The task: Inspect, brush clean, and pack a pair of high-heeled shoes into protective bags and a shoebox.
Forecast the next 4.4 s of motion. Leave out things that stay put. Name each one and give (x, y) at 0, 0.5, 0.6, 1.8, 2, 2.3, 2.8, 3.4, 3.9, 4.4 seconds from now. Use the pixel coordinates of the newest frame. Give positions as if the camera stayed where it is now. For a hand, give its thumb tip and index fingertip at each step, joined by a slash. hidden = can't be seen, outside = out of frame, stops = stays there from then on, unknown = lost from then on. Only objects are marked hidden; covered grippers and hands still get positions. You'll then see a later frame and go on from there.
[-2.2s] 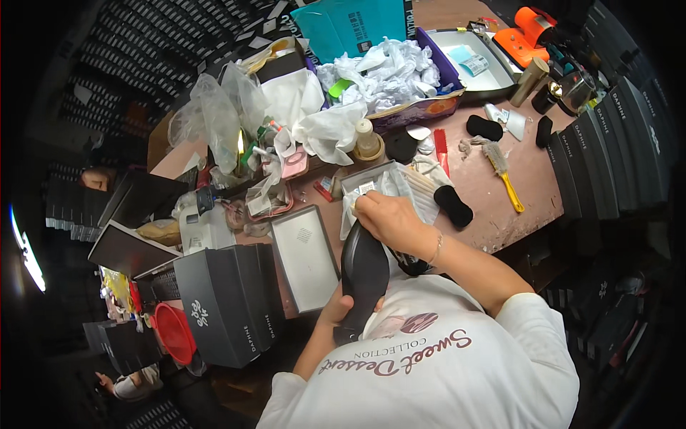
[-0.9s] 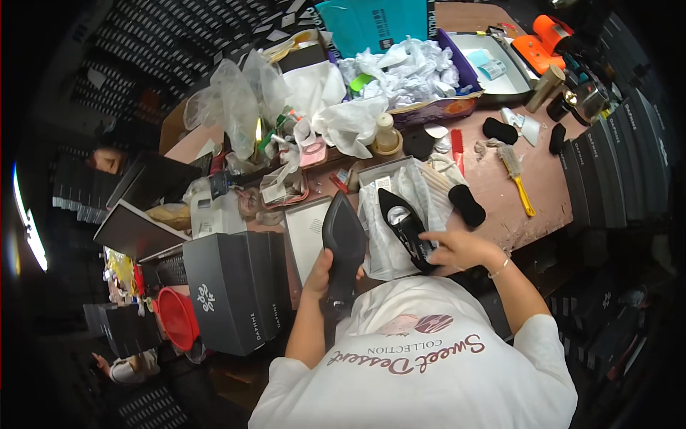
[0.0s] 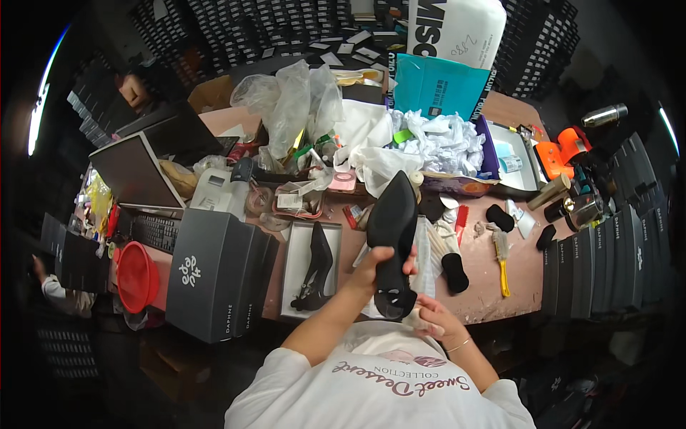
black high-heeled shoe: (392, 241) (414, 285) (418, 286) (434, 274) (424, 268) (424, 263) (409, 267) (401, 291) (372, 280) (391, 240)
yellowish rubber cleaning piece: hidden (408, 261) (416, 238) (477, 241) stops
black oval sponge: (453, 272) (453, 272) (453, 272) (453, 272) (445, 266) (455, 221) (403, 287) (405, 260) (390, 314) (444, 291)
left hand: (386, 251)/(410, 241) (390, 321)/(396, 312) (390, 322)/(396, 312) (398, 306)/(406, 306) (385, 289)/(404, 299) (407, 297)/(410, 292) (407, 309)/(408, 296) (396, 310)/(402, 308) (342, 261)/(381, 269) (336, 277)/(311, 255)
right hand: (424, 306)/(414, 301) (410, 281)/(413, 278) (411, 270)/(416, 268) (467, 248)/(476, 238) (441, 280)/(446, 262) (450, 237)/(455, 219) (423, 267)/(415, 253) (428, 251)/(423, 239) (404, 323)/(392, 317) (446, 294)/(439, 280)

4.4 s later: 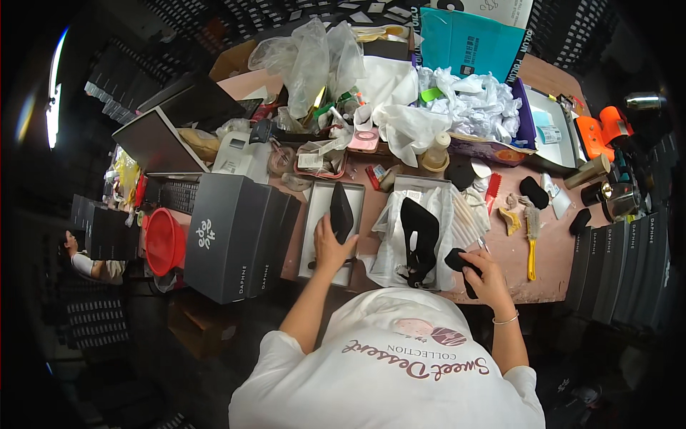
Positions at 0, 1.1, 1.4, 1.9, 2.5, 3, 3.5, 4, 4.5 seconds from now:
black high-heeled shoe: (341, 220) (419, 256) (432, 258) (442, 256) (419, 263) (391, 244) (368, 250) (321, 227) (320, 220)
black oval sponge: (463, 267) (492, 225) (493, 234) stops
yellow-handled brush: (532, 242) (532, 242) (526, 238) (439, 292) (527, 231) (494, 195) (395, 244) (407, 270) (514, 235)
left hand: (357, 240)/(332, 216) (403, 293)/(408, 263) (409, 296)/(415, 273) (409, 310)/(419, 283) (400, 301)/(403, 282) (391, 291)/(391, 275) (341, 236)/(378, 237) (306, 210)/(328, 209) (327, 232)/(315, 219)
right hand: (465, 270)/(460, 254) (491, 223)/(501, 213) (521, 243)/(529, 243) (492, 260)/(495, 241) (473, 277)/(477, 250) (487, 216)/(486, 198) (414, 264)/(408, 238) (419, 285)/(411, 263) (497, 245)/(513, 227)

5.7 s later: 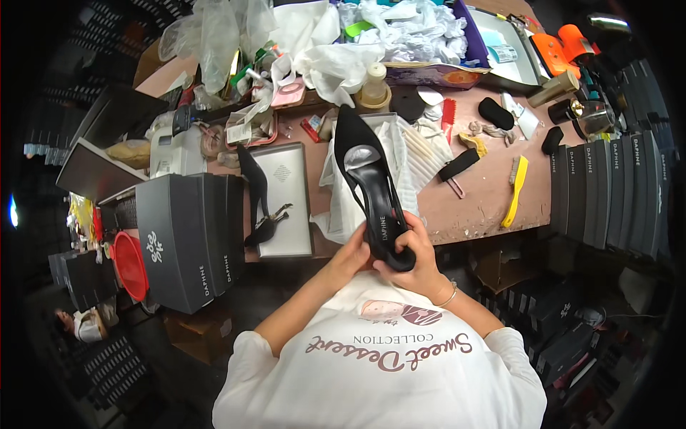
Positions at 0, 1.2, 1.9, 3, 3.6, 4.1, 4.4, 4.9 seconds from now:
black high-heeled shoe: (372, 184) (382, 197) (379, 188) (493, 190) (422, 267) (428, 262) (405, 248) (430, 253)
white translucent shoe bag: (352, 198) (352, 198) (352, 198) (382, 170) (381, 186) (376, 186) (378, 187) (403, 194)
left hand: (369, 245)/(379, 221) (357, 198)/(342, 150) (377, 216)/(381, 201) (361, 196)/(352, 189) (392, 205)/(391, 190) (347, 214)/(347, 206) (353, 196)/(360, 183) (390, 208)/(391, 196)
right hand: (374, 270)/(396, 252) (384, 271)/(407, 258) (378, 287)/(390, 236) (529, 239)/(504, 218) (455, 298)/(445, 275) (469, 263)/(444, 248) (467, 260)/(443, 248) (478, 261)/(459, 251)

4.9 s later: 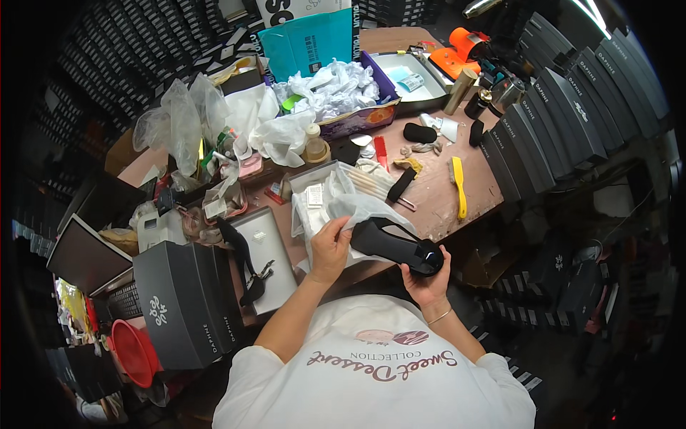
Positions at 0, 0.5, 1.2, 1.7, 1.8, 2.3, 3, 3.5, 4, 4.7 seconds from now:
black high-heeled shoe: (392, 245) (397, 241) (431, 215) (448, 209) (454, 210) (450, 211) (347, 186) (334, 204) (379, 171) (407, 206)
white translucent shoe bag: (356, 212) (364, 214) (433, 199) (445, 207) (449, 206) (410, 196) (314, 204) (314, 204) (314, 204) (322, 217)
left hand: (350, 225)/(348, 217) (375, 238)/(374, 232) (440, 261)/(444, 252) (385, 178)/(385, 177) (390, 177)/(388, 175) (362, 174)/(371, 171) (341, 203)/(351, 196) (312, 197)/(345, 189) (334, 237)/(322, 219) (283, 232)/(277, 229)
right hand: (442, 245)/(422, 243) (434, 241)/(412, 236) (439, 240)/(439, 225) (473, 232)/(466, 211) (477, 230)/(468, 213) (480, 239)/(472, 219) (392, 242)/(401, 227) (384, 256)/(380, 243) (408, 225)/(418, 213) (473, 215)/(453, 219)

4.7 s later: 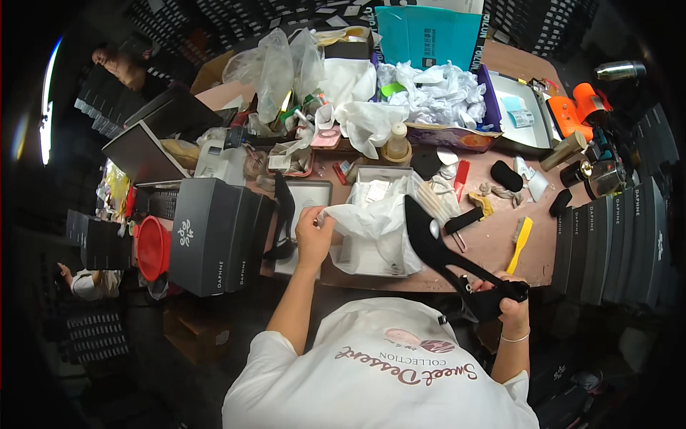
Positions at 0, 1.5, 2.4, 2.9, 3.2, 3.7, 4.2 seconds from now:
black high-heeled shoe: (450, 257) (455, 251) (416, 281) (441, 260) (450, 259) (494, 247) (487, 252)
white translucent shoe bag: (371, 222) (377, 210) (397, 220) (422, 240) (449, 254) (503, 240) (499, 246)
white translucent shoe bag: (389, 229) (389, 229) (389, 229) (389, 229) (389, 229) (389, 229) (365, 214)
left hand: (329, 217)/(325, 211) (377, 246)/(376, 244) (363, 223)/(365, 214) (407, 285)/(412, 283) (423, 314)/(432, 315) (401, 296)/(405, 287) (361, 274)/(350, 248)
right hand: (502, 304)/(485, 293) (495, 297)/(483, 283) (443, 297)/(434, 284) (455, 273)/(450, 259) (467, 283)/(459, 265) (475, 260)/(481, 247) (374, 223)/(374, 217)

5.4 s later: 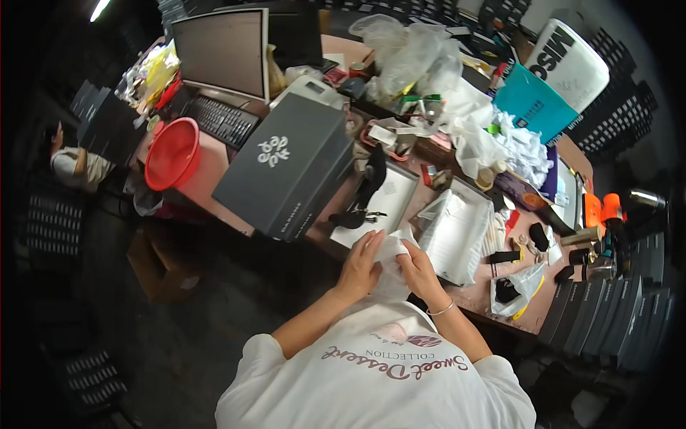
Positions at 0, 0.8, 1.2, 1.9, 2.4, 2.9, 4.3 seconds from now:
black high-heeled shoe: (370, 187) (371, 197) (377, 200) (484, 225) (496, 258) (483, 232) (503, 242)
white translucent shoe bag: (391, 265) (310, 291) (332, 289) (418, 215) (465, 210) (483, 173) (508, 233)
left hand: (376, 266)/(380, 235) (288, 286)/(289, 271) (299, 284)/(305, 266) (396, 199)/(404, 183) (466, 197)/(467, 189) (482, 205)/(479, 201) (495, 267)/(512, 263)
right hand: (398, 258)/(391, 247) (358, 244)/(365, 227) (380, 229)/(386, 217) (514, 265)/(502, 254) (533, 275)/(514, 264) (509, 248)/(492, 236) (499, 252)/(499, 244)

